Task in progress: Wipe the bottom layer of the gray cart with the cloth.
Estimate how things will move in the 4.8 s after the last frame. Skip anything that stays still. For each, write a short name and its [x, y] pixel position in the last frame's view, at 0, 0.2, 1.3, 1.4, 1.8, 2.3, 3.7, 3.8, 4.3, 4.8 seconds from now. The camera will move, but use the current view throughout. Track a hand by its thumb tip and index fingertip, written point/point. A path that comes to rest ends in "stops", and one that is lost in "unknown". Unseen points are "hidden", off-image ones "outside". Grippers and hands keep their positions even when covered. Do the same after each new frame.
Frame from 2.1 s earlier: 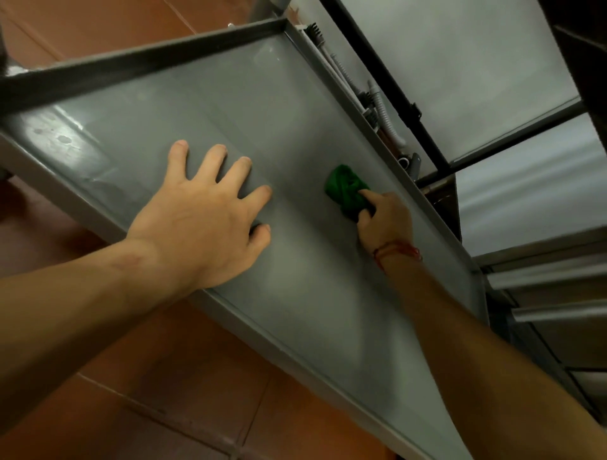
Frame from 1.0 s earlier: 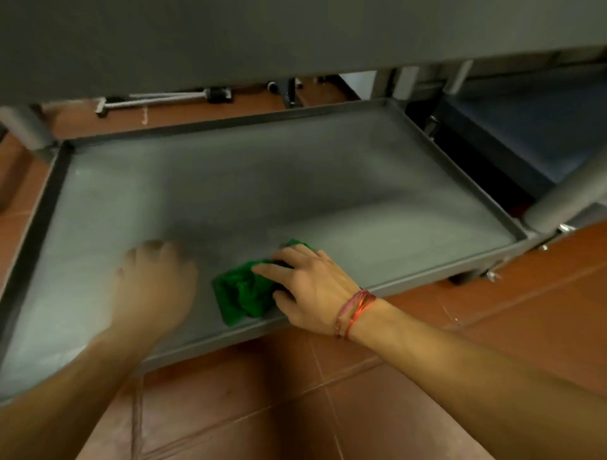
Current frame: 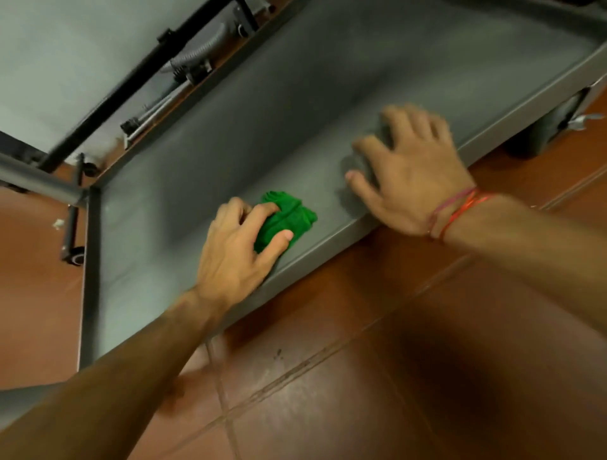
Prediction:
green cloth: [281, 220] [280, 219] [280, 190] [281, 191] [250, 125] [278, 161] [227, 96] [231, 98] [275, 141] [264, 73]
left hand: [286, 228]/[272, 211] [286, 222]/[274, 209] [283, 193]/[276, 187] [285, 195]/[277, 188] [252, 124]/[243, 115] [256, 167]/[261, 150] [218, 107]/[221, 88] [223, 107]/[226, 93] [253, 142]/[264, 124] [254, 76]/[257, 72]
right hand: [352, 171]/[365, 142] [368, 130]/[388, 103] [342, 147]/[376, 123] [332, 147]/[365, 123] [326, 156]/[358, 135] [327, 156]/[360, 140] [332, 157]/[358, 142] stops

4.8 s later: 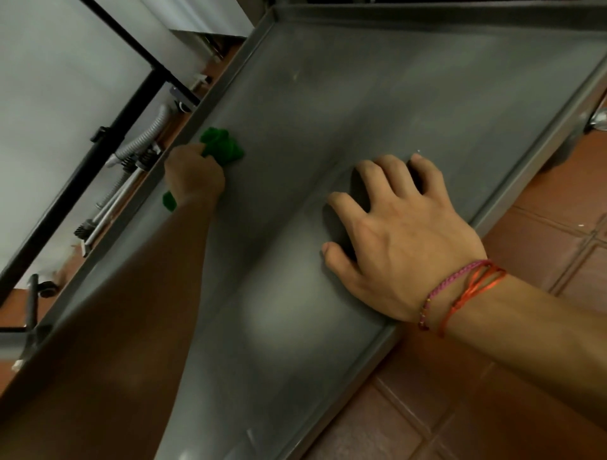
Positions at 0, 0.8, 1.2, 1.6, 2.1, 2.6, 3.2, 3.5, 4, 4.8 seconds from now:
green cloth: [215, 150] [267, 180] [303, 199] [377, 269] [259, 150] [237, 127] [268, 123] [336, 155] [306, 130] [380, 186]
left hand: [204, 157]/[206, 151] [249, 189]/[253, 173] [295, 209]/[284, 192] [368, 287]/[366, 249] [245, 155]/[236, 140] [229, 135]/[223, 127] [258, 130]/[251, 121] [322, 161]/[316, 153] [299, 138]/[290, 130] [381, 176]/[371, 166]
right hand: [332, 244]/[352, 210] [411, 146]/[434, 113] [408, 143]/[435, 105] [416, 133]/[442, 104] [426, 111]/[462, 77] [425, 112]/[460, 78] [427, 112]/[459, 78] [429, 112]/[461, 81] [430, 108]/[463, 80] [454, 114]/[460, 86]

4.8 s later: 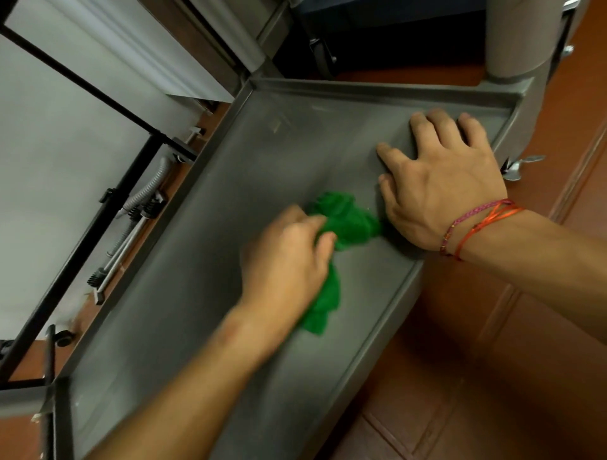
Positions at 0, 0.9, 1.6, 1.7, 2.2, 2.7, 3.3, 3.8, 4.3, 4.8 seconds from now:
green cloth: [334, 237] [237, 138] [309, 171] [306, 170] [306, 152] [365, 176] [421, 169] [392, 141] [415, 139] [292, 117]
left hand: [332, 231]/[326, 220] [227, 148]/[220, 144] [297, 177]/[294, 163] [293, 173]/[290, 157] [303, 148]/[294, 135] [363, 163]/[352, 146] [433, 174]/[415, 153] [400, 128]/[385, 119] [428, 133]/[421, 133] [294, 105]/[288, 96]
right hand: [385, 175]/[393, 147] [372, 171]/[390, 151] [372, 165]/[393, 149] [372, 165]/[393, 151] [382, 161]/[401, 119] [420, 180]/[429, 121] [437, 195]/[467, 122] [441, 182]/[472, 117] [444, 160]/[449, 98] [397, 157]/[414, 124]

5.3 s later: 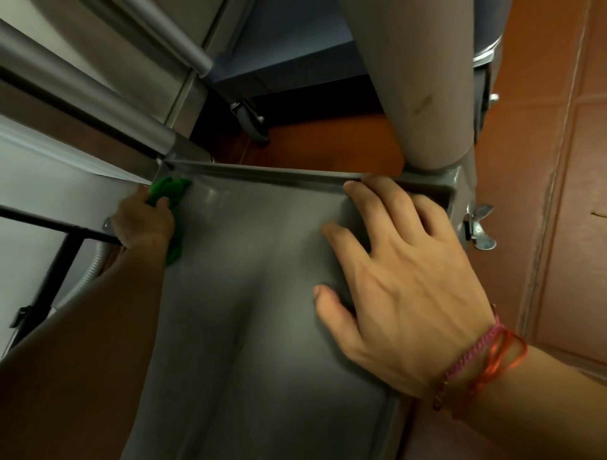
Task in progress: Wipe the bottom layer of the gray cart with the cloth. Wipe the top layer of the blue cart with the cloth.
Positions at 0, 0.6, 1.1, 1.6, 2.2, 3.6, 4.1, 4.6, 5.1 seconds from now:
green cloth: [170, 204] [233, 196] [227, 201] [355, 261] [387, 317] hidden hidden hidden hidden
left hand: [165, 198]/[155, 192] [234, 198]/[226, 185] [219, 188]/[213, 179] [372, 263]/[382, 260] [378, 293]/[378, 272] unknown
right hand: [326, 287]/[349, 243] [324, 284]/[348, 235] [318, 278]/[342, 205] [381, 360]/[360, 209] [448, 306]/[390, 158] unknown

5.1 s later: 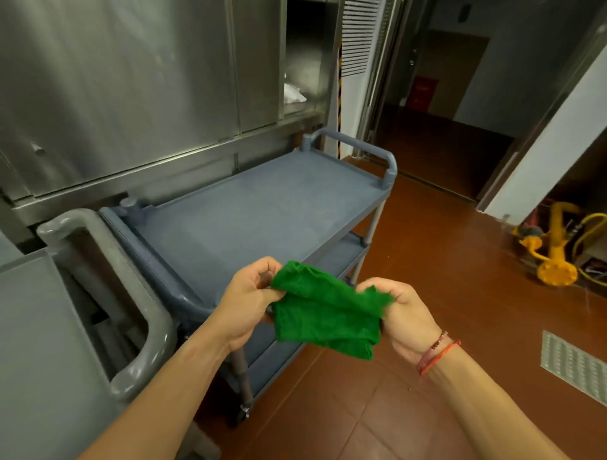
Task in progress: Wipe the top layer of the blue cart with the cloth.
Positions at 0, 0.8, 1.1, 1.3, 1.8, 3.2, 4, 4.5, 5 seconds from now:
green cloth: [328, 309] [330, 250] [287, 249] [270, 250] [250, 267] [197, 258] [196, 252] [188, 258] [192, 246]
left hand: [284, 291]/[282, 287] [307, 257]/[306, 245] [259, 253]/[260, 245] [243, 257]/[241, 249] [217, 274]/[210, 272] [208, 275]/[197, 279] [209, 277]/[198, 283] [210, 283]/[191, 284] [187, 266]/[169, 277]
right hand: [356, 303]/[349, 299] [339, 243]/[334, 227] [296, 240]/[288, 228] [277, 240]/[269, 229] [263, 257]/[252, 257] [200, 261]/[191, 257] [200, 255]/[190, 252] [195, 256]/[182, 256] [198, 246]/[189, 246]

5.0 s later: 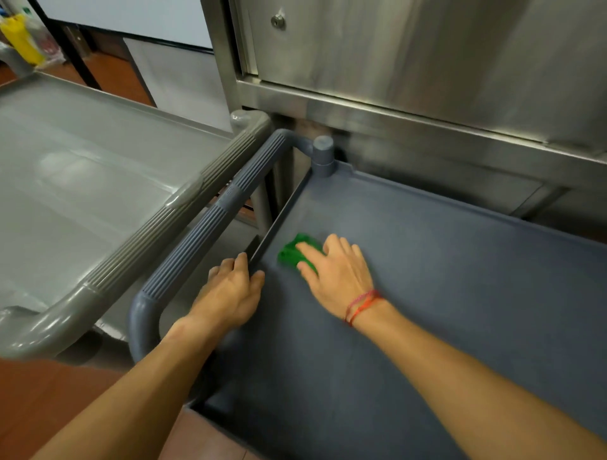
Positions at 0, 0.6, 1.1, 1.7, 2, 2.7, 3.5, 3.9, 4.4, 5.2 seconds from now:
green cloth: [302, 252] [341, 186] [284, 249] [331, 196] [287, 270] [316, 252] [333, 255] [357, 231] [289, 399] [360, 279]
left hand: [260, 270]/[246, 256] [260, 244]/[269, 261] [260, 243]/[265, 259] [261, 241]/[268, 259] [262, 242]/[264, 265] [260, 242]/[263, 262] [262, 242]/[262, 260] [262, 243]/[263, 259] [261, 242]/[262, 259] [320, 401]/[313, 370]
right hand: [303, 261]/[305, 248] [347, 189]/[346, 175] [294, 262]/[283, 241] [339, 201]/[340, 188] [297, 274]/[293, 259] [322, 260]/[321, 246] [344, 263]/[339, 247] [372, 236]/[365, 222] [302, 409]/[295, 382] [367, 284]/[369, 269]

